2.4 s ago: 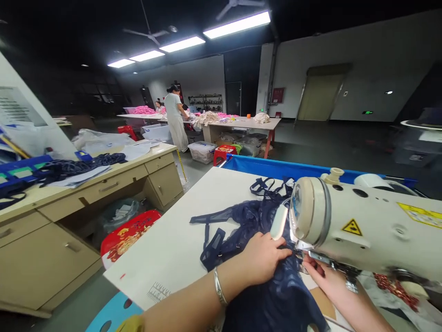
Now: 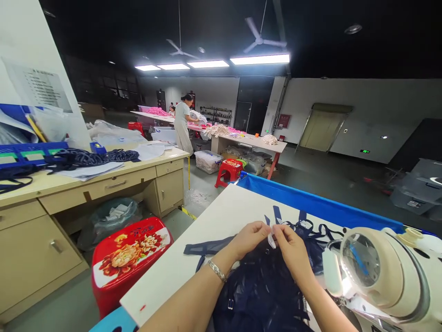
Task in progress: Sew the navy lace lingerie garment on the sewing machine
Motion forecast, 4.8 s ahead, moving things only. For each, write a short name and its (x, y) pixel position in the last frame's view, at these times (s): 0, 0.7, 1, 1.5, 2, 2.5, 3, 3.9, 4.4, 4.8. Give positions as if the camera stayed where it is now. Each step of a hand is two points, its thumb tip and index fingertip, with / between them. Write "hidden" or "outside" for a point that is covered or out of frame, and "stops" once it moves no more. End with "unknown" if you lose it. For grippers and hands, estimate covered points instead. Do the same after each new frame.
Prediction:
bunch of navy lace lingerie: (264, 281) (265, 286) (264, 284) (269, 280) (270, 280) (270, 281) (270, 269) (263, 266) (267, 268) (260, 271)
left hand: (272, 228)/(266, 237) (272, 238)/(267, 237) (272, 239)/(266, 237) (273, 243)/(271, 238) (273, 242)/(267, 239) (269, 239)/(267, 234) (253, 229)/(257, 221) (238, 207)/(239, 205) (260, 216)/(256, 224) (264, 223)/(260, 226)
right hand: (275, 228)/(272, 233) (276, 221)/(273, 231) (276, 220)/(273, 229) (275, 218)/(270, 228) (274, 218)/(268, 227) (276, 217)/(270, 222) unknown

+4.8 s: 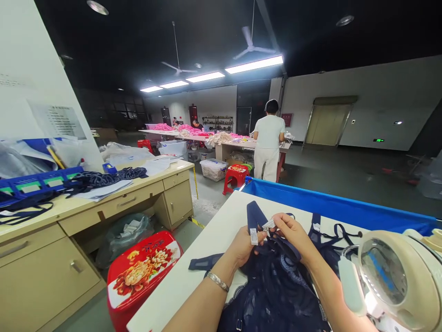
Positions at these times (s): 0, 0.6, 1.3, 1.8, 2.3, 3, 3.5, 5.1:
bunch of navy lace lingerie: (271, 286) (272, 287) (275, 292) (277, 306) (267, 301) (277, 318) (273, 331) (281, 331)
left hand: (270, 232)/(267, 235) (266, 229)/(264, 239) (257, 221)/(255, 223) (283, 263)/(273, 251) (274, 250)/(268, 246) (314, 312)/(313, 312) (293, 318)/(306, 309) (296, 292)/(292, 283)
right hand: (274, 217)/(270, 223) (274, 223)/(271, 227) (283, 209)/(276, 209) outside outside outside outside outside

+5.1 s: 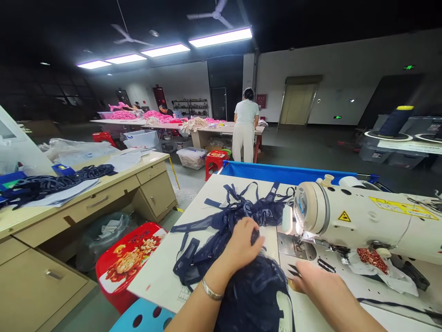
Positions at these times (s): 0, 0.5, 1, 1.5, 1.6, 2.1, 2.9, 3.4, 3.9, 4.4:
bunch of navy lace lingerie: (245, 260) (240, 257) (219, 252) (211, 252) (213, 258) (220, 268) (211, 262) (213, 262) (209, 264) (213, 272)
black razor blade: (326, 267) hidden hidden hidden hidden hidden (330, 268) (338, 271) (337, 271) (267, 278)
thread snips: (296, 271) (328, 266) hidden hidden hidden hidden hidden hidden hidden hidden
left hand: (255, 236)/(253, 232) (245, 249)/(232, 223) (223, 225)/(227, 211) (228, 223)/(230, 210) (229, 238)/(232, 222) (228, 250)/(233, 230) (218, 245)/(219, 234) (218, 246)/(219, 238) (216, 246)/(217, 239) (214, 250)/(216, 241)
right hand: (304, 275)/(304, 280) (331, 268)/(323, 260) (320, 261)/(312, 254) (321, 262)/(317, 262) (321, 262)/(319, 264) (321, 263)/(320, 265) (330, 269)/(325, 267) (341, 270)/(334, 269) (341, 273)/(346, 275) (265, 262)/(266, 273)

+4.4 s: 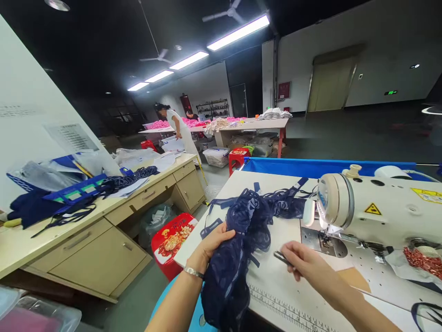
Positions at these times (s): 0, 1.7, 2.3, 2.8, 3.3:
bunch of navy lace lingerie: (236, 251) (260, 252) (227, 251) (175, 262) (264, 244)
black razor blade: (282, 258) (283, 234) hidden hidden hidden
left hand: (236, 233)/(239, 226) (268, 260)/(266, 240) (212, 232)/(216, 226) unknown
right hand: (283, 248)/(284, 258) (285, 232)/(280, 239) (278, 226)/(277, 231) (276, 227)/(277, 232) (295, 217)/(290, 219)

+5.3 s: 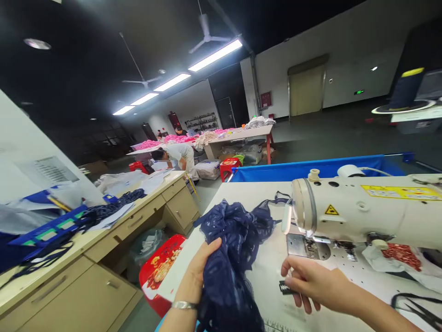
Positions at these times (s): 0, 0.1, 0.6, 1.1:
bunch of navy lace lingerie: (231, 258) (235, 257) (241, 245) (229, 244)
black razor blade: (287, 288) (309, 292) hidden hidden
left hand: (221, 236)/(227, 231) (236, 237)/(239, 230) (248, 240)/(240, 228) (230, 237)/(228, 228)
right hand: (288, 280)/(287, 283) (313, 287)/(318, 296) outside/(432, 300) (326, 164)/(336, 169)

